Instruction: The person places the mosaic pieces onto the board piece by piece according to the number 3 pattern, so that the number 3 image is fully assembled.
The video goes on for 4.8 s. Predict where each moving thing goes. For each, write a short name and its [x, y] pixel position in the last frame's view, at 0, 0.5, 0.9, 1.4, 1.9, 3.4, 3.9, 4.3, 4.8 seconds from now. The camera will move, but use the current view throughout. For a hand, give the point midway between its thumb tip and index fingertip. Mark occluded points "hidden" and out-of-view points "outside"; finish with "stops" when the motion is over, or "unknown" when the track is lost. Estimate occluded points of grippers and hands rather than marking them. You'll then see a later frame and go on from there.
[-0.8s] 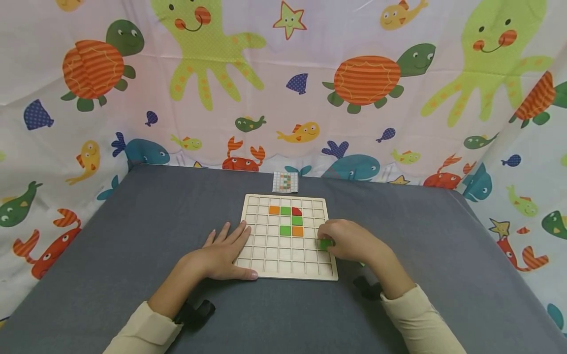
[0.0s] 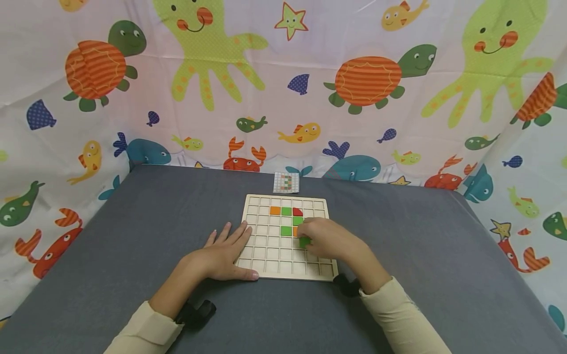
red quarter-circle tile: hidden hidden [349, 239] [349, 239] [343, 240] [329, 242] [315, 248] [308, 252] [301, 252]
right hand: [309, 243] [301, 244] [303, 243] [349, 239] [342, 240] [327, 247] [313, 253] [306, 258] [300, 258]

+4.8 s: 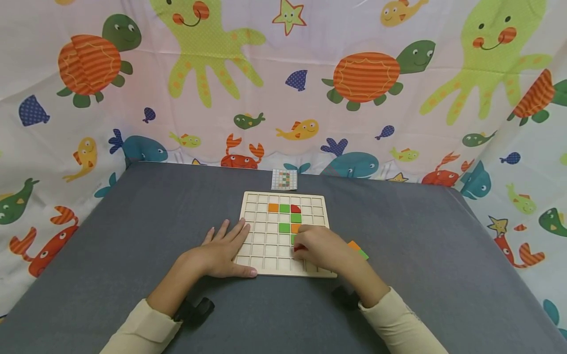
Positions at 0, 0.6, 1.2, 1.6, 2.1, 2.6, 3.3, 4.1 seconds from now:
green square tile: [362, 255] [362, 255] [364, 260] [359, 254] [352, 247] [346, 241] [336, 239] [303, 245]
orange square tile: [353, 246] [353, 246] [352, 246] [341, 244] [338, 243] stops
right hand: [298, 255] [298, 249] [358, 251] [351, 245] [350, 242] [352, 240] [343, 241] [309, 248]

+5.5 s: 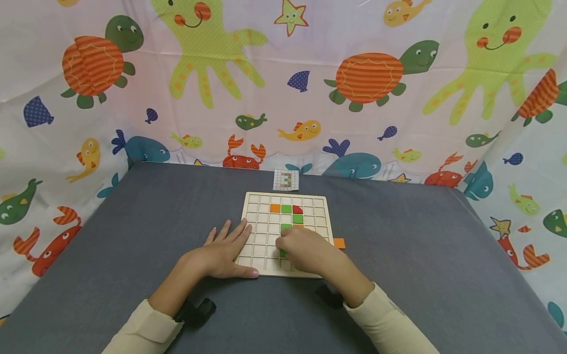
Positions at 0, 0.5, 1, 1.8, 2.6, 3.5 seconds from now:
orange square tile: [339, 243] [339, 243] [339, 243] [337, 240] [289, 247] hidden
right hand: [289, 252] [318, 243] [342, 244] [338, 243] [293, 249] unknown

